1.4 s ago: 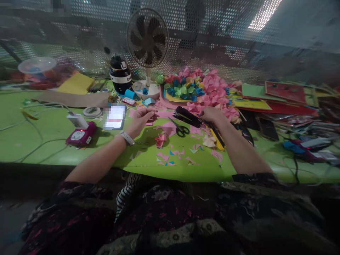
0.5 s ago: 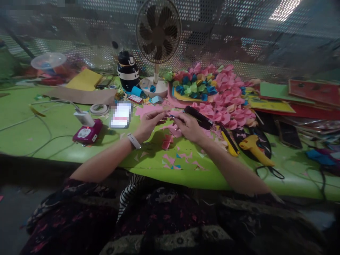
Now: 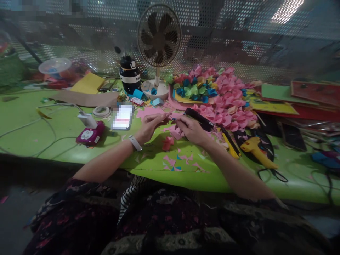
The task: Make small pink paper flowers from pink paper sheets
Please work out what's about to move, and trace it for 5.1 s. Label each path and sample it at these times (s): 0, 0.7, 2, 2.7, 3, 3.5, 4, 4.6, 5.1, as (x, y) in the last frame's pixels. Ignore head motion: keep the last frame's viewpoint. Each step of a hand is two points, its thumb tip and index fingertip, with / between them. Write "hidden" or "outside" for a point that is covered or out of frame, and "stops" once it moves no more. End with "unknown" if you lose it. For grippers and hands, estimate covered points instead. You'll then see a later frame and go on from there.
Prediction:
left hand: (165, 115)/(168, 116) (168, 117)/(167, 118) (170, 118)/(168, 120) (170, 119)/(169, 119) (168, 116)/(164, 122) (171, 118)/(168, 119) stops
right hand: (176, 121)/(176, 126) (174, 122)/(174, 127) (174, 122)/(176, 129) (173, 125)/(174, 130) (170, 125)/(171, 124) (170, 127)/(168, 126) (169, 126)/(167, 124) stops

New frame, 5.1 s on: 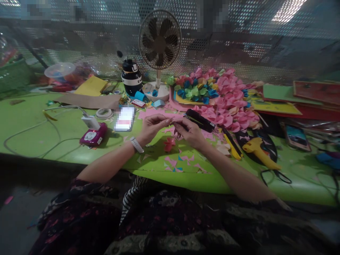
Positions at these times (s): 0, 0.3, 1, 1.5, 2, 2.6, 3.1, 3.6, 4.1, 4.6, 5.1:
thin blue-handled curling tool: (174, 123) (176, 122) (179, 122) (181, 121) (177, 130) (185, 117) (179, 120) (178, 121) stops
pink paper petal cutout: (172, 120) (173, 120) (173, 120) (167, 118) (169, 128) (176, 126) (174, 124) stops
left hand: (172, 121)/(168, 122) (172, 122)/(168, 124) (171, 121)/(168, 121) (166, 116)/(163, 118) (169, 125)/(167, 128) (176, 128)/(177, 128) (172, 123)/(172, 122) (172, 125)/(173, 122) (172, 125)/(173, 123) (173, 126)/(172, 125) (174, 126)/(171, 126)
right hand: (172, 126)/(170, 125) (171, 127)/(169, 126) (174, 124)/(171, 128) (180, 118)/(180, 118) (170, 135)/(172, 136) (179, 116)/(182, 120) (177, 120)/(179, 129) (177, 121)/(178, 129) (177, 122)/(179, 130) (175, 124)/(177, 132) (175, 125)/(178, 133)

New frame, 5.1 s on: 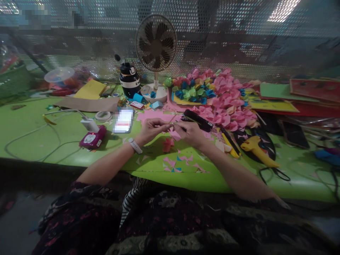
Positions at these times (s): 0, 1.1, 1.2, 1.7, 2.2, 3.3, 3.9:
left hand: (171, 127)/(169, 127) (169, 121)/(164, 124) (169, 122)/(166, 123) (168, 122)/(163, 125) (169, 121)/(164, 125) stops
right hand: (173, 126)/(176, 134) (169, 127)/(167, 126) stops

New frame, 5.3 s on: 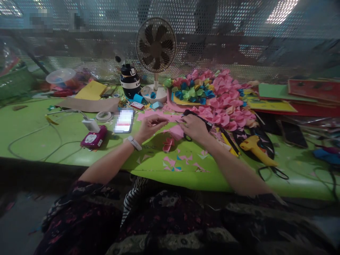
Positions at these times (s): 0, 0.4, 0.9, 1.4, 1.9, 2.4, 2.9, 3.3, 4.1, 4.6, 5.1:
yellow hot glue gun: (254, 147) (254, 147) (254, 147) (254, 147) (254, 147) (254, 147) (254, 147) (254, 147) (254, 146) (255, 144) (290, 142)
thin blue-handled curling tool: (181, 120) hidden hidden hidden hidden hidden hidden hidden (193, 126) stops
pink paper petal cutout: (169, 120) (171, 125) (169, 123) (170, 129) (174, 132) (176, 132) (175, 130) (176, 129) hidden hidden hidden
small pink paper flower: (168, 145) (168, 145) (168, 145) (168, 145) (169, 142) (170, 131) (170, 129) (170, 127) (178, 134) stops
left hand: (168, 124)/(168, 123) (169, 126)/(170, 126) (168, 126)/(171, 122) (166, 127)/(163, 129) (167, 147)/(170, 139) (167, 133)/(167, 128) (171, 132)/(168, 130) (172, 130)/(166, 129) (174, 136)/(169, 135) stops
right hand: (180, 124)/(180, 123) (172, 129)/(172, 124) (174, 128)/(171, 128) (174, 130)/(175, 133) (177, 131)/(178, 133) (174, 131)/(175, 132) (175, 127)/(178, 130) (175, 125)/(178, 128) (248, 149)/(252, 144) (250, 150)/(260, 144) (284, 142)/(277, 139)

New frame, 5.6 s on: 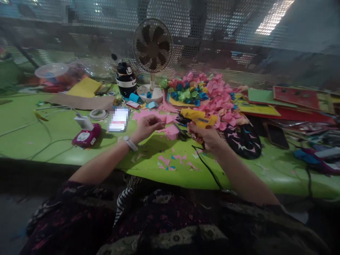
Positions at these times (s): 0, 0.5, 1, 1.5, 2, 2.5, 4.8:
yellow hot glue gun: (199, 119) (185, 127) (186, 127) (186, 128) (187, 128) (186, 128) (241, 140)
right hand: (188, 125)/(192, 128) (174, 132)/(180, 133) (175, 132)/(175, 129) (175, 133)/(175, 129) (175, 134)/(176, 132) (175, 134)/(176, 134) (239, 145)/(244, 140)

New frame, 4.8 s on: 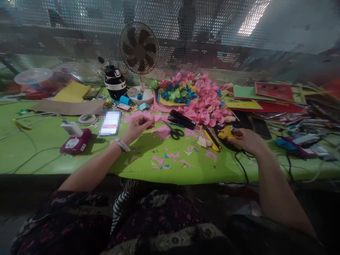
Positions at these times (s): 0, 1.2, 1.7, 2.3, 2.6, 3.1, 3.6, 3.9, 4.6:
right hand: (228, 139)/(232, 134) (166, 129)/(163, 129) (165, 131)/(162, 132) (159, 127)/(159, 126) (159, 127)/(158, 127) (158, 125)/(158, 126) (158, 125)/(157, 123) (157, 125)/(157, 124) (157, 121)/(159, 122)

